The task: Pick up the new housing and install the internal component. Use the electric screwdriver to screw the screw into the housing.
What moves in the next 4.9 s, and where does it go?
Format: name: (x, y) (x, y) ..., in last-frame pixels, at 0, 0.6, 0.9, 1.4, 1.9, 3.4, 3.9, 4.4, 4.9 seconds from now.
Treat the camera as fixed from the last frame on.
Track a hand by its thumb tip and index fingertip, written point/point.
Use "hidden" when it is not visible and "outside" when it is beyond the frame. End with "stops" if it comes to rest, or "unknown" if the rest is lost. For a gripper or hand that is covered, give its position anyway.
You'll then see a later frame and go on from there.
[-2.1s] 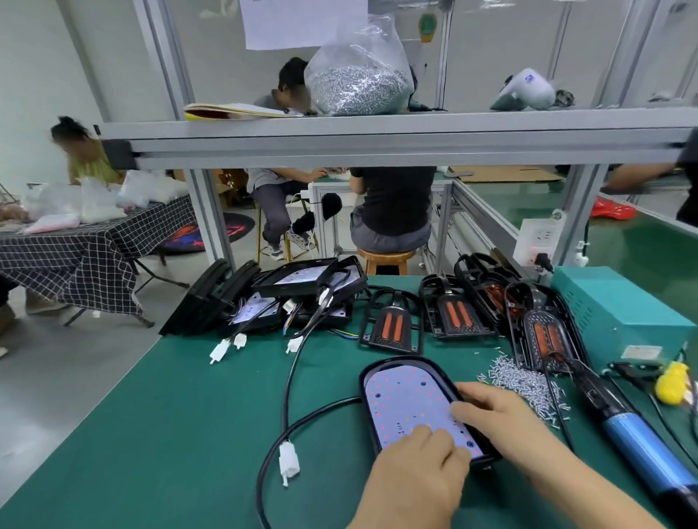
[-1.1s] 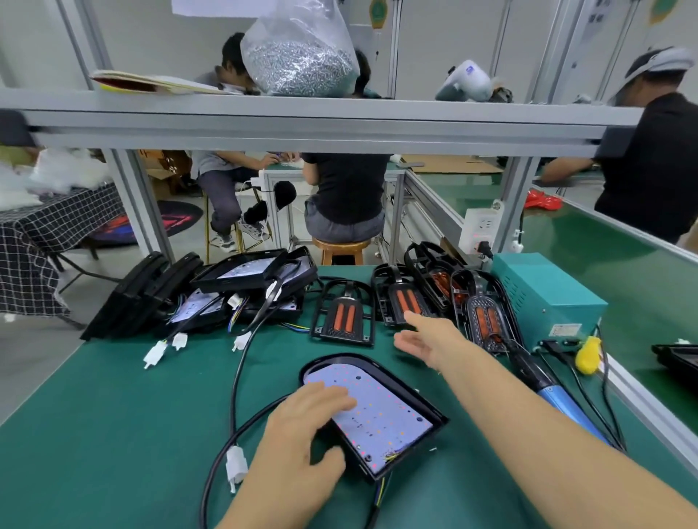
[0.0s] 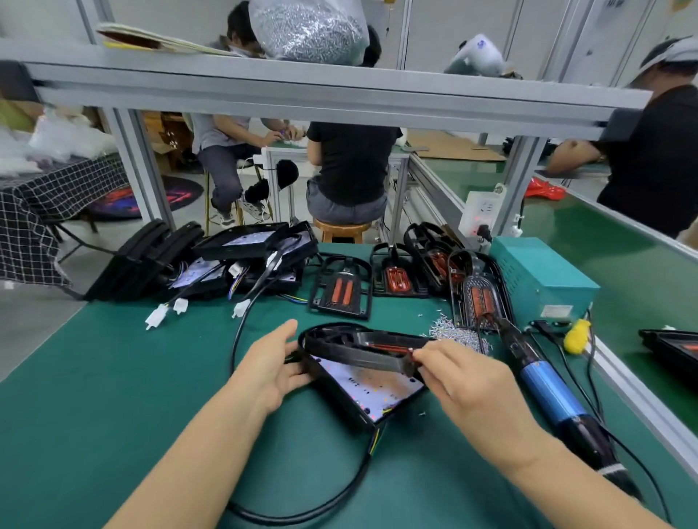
black lamp housing with LED board and cable: (363, 380) (357, 378) (364, 393) (352, 372) (345, 363) (353, 372) (328, 359) (347, 370) (365, 365)
black insert frame with two orange strips: (365, 349) (358, 349) (385, 328) (364, 360) (358, 356) (360, 364) (329, 352) (359, 358) (386, 360)
blue and black electric screwdriver: (552, 394) (552, 394) (552, 394) (552, 394) (552, 394) (549, 387) (551, 388) (647, 333) (660, 300)
left hand: (299, 325)/(303, 332) (307, 337)/(316, 335) (298, 356)/(315, 343) (293, 349)/(314, 328) (312, 332)/(317, 323) (318, 324)/(320, 332) (420, 360)/(422, 357) (420, 403)/(423, 390) (419, 359)/(420, 359)
right hand: (423, 360)/(420, 359) (412, 370)/(399, 364) (421, 335)/(429, 344) (406, 375)/(417, 381) (394, 367)/(425, 389) (542, 389)/(561, 382) (533, 412)/(561, 400) (609, 343)/(604, 321) (630, 278)/(617, 239)

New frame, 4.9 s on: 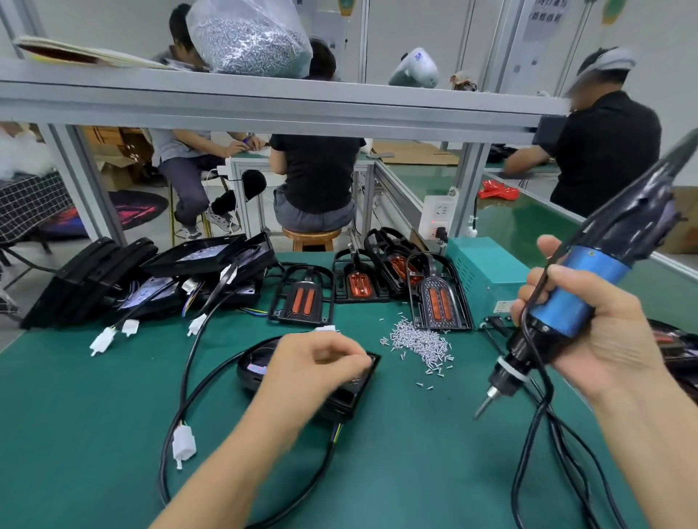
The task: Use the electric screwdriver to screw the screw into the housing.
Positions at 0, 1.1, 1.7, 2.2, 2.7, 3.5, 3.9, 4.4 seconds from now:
black insert frame with two orange strips: (344, 384) (344, 384) (344, 384) (344, 384) (344, 384) (344, 384) (344, 384) (328, 380)
blue and black electric screwdriver: (578, 291) (496, 262) (493, 273) (517, 271) (509, 262) (508, 275) (516, 270) (477, 272)
small silver screw: hidden (335, 350) (337, 337) (326, 334) (326, 332) (334, 334) (340, 328) (341, 338)
left hand: (369, 364)/(369, 364) (336, 360)/(341, 348) (339, 345)/(346, 332) (321, 339)/(326, 328) (323, 338)/(332, 328) (332, 339)/(345, 329) (273, 319)/(250, 309) (290, 380)/(289, 347)
right hand: (550, 273)/(537, 237) (460, 253)/(473, 226) (460, 259)/(474, 240) (486, 251)/(496, 219) (473, 246)/(484, 211) (474, 259)/(486, 228) (482, 255)/(492, 226) (447, 264)/(458, 234)

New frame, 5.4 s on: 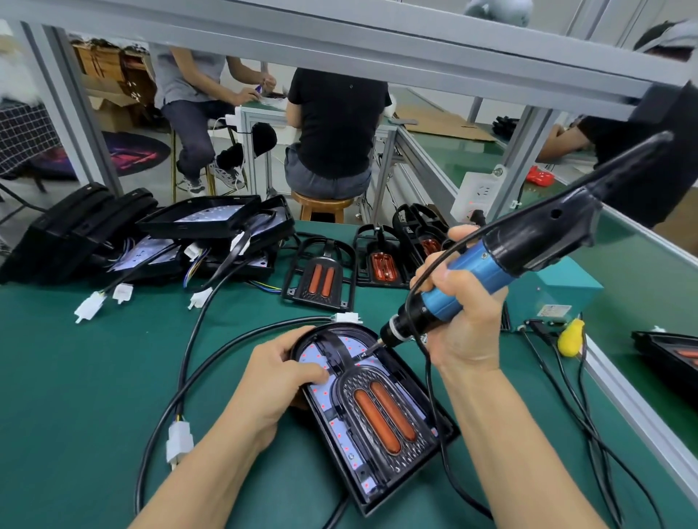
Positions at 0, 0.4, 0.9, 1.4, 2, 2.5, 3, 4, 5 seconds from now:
black lamp housing with LED board and cable: (369, 412) (370, 409) (370, 408) (371, 408) (368, 408) (349, 389) (367, 399) stops
black insert frame with two orange strips: (377, 410) (380, 406) (381, 404) (381, 405) (379, 404) (363, 383) (383, 396) stops
blue and black electric screwdriver: (469, 279) (450, 282) (454, 280) (444, 277) (439, 276) (640, 274) outside outside (676, 321)
small silver screw: hidden hidden hidden hidden hidden hidden hidden (457, 352) (414, 378)
left hand: (328, 380)/(342, 335) (329, 380)/(343, 343) (328, 379)/(339, 348) (328, 378)/(340, 349) (328, 377)/(338, 348) (311, 362)/(310, 335) (456, 360)/(473, 365) (458, 365)/(453, 351) (412, 395)/(416, 376)
right hand: (425, 277)/(439, 253) (407, 277)/(423, 244) (415, 274)/(434, 244) (408, 271)/(419, 254) (400, 272)/(417, 236) (631, 231)/(642, 216) outside outside (664, 274)/(679, 248)

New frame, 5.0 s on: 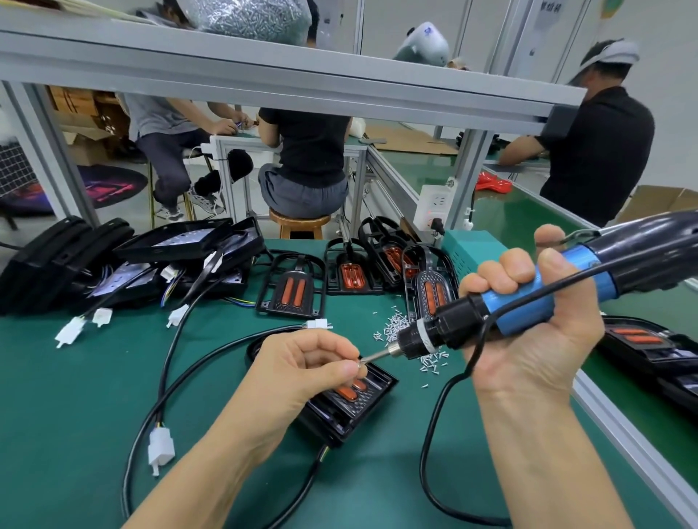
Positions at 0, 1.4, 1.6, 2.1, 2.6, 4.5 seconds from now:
blue and black electric screwdriver: (545, 291) (540, 304) (518, 313) (486, 318) (471, 316) hidden
small silver screw: (361, 362) (389, 356) (384, 365) (380, 380) hidden hidden
left hand: (359, 376)/(363, 360) (387, 359)/(393, 357) (374, 363)/(383, 361) (353, 358)/(365, 361) (334, 357)/(347, 358) unknown
right hand: (534, 257)/(541, 235) (524, 274)/(535, 264) (502, 285)/(514, 277) (466, 295)/(476, 281) (443, 296)/(454, 273) unknown

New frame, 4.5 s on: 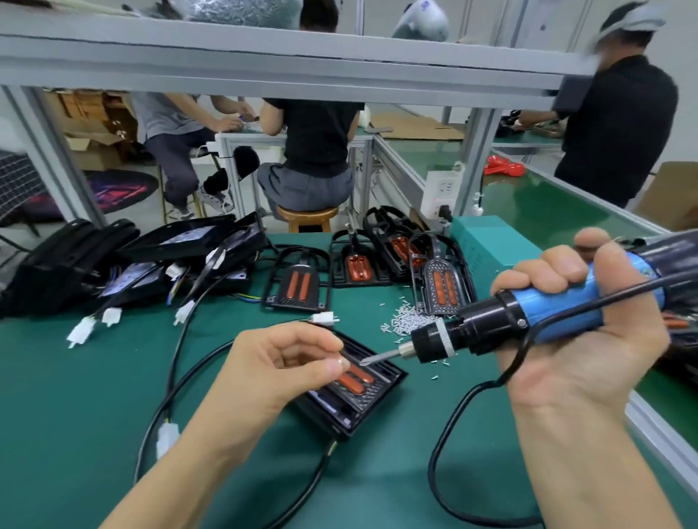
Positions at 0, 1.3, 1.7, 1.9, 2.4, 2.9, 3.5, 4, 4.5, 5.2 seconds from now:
black lamp housing with LED board and cable: (338, 387) (338, 387) (338, 387) (329, 375) (326, 376) (345, 365) stops
black insert frame with two orange strips: (349, 378) (349, 378) (349, 378) (344, 368) (337, 372) (358, 367) stops
blue and black electric screwdriver: hidden hidden hidden (447, 318) (418, 337) (545, 298) (526, 298) (526, 295) (535, 299) (553, 289)

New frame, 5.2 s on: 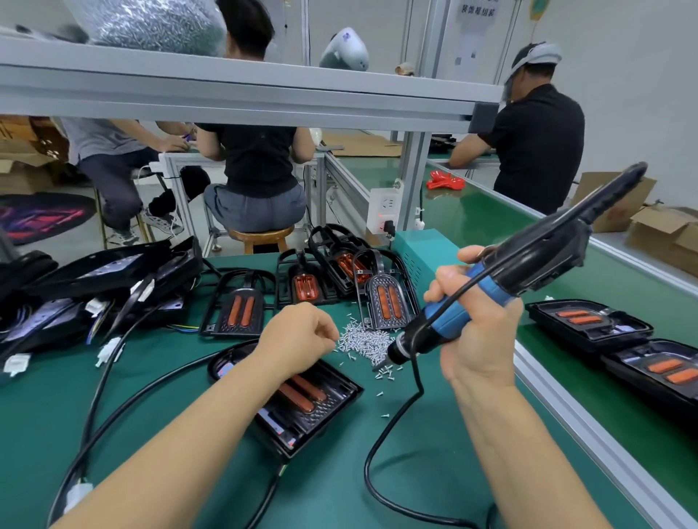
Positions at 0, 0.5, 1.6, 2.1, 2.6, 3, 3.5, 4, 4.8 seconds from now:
black lamp housing with LED board and cable: (287, 398) (287, 398) (287, 398) (287, 398) (287, 398) (273, 400) (266, 410) (264, 413) (285, 384)
black insert frame with two orange strips: (297, 393) (297, 393) (297, 393) (297, 393) (297, 393) (297, 392) (288, 403) (286, 408) (283, 377)
blue and black electric screwdriver: (469, 301) (491, 309) (441, 282) (384, 276) (332, 269) (303, 291) (282, 302) (262, 309) (393, 306)
small silver screw: hidden hidden (262, 358) (212, 361) (211, 364) (211, 384) (194, 401) hidden hidden
left hand: (332, 338)/(339, 340) (336, 347)/(336, 343) (244, 352)/(253, 342) (209, 377)/(217, 362) (206, 369)/(206, 361) (209, 373)/(217, 367) (211, 384)/(216, 382) (214, 387)/(221, 384) (326, 398)/(332, 381)
right hand: (436, 276)/(458, 260) (458, 283)/(482, 265) (416, 255)/(430, 245) unknown

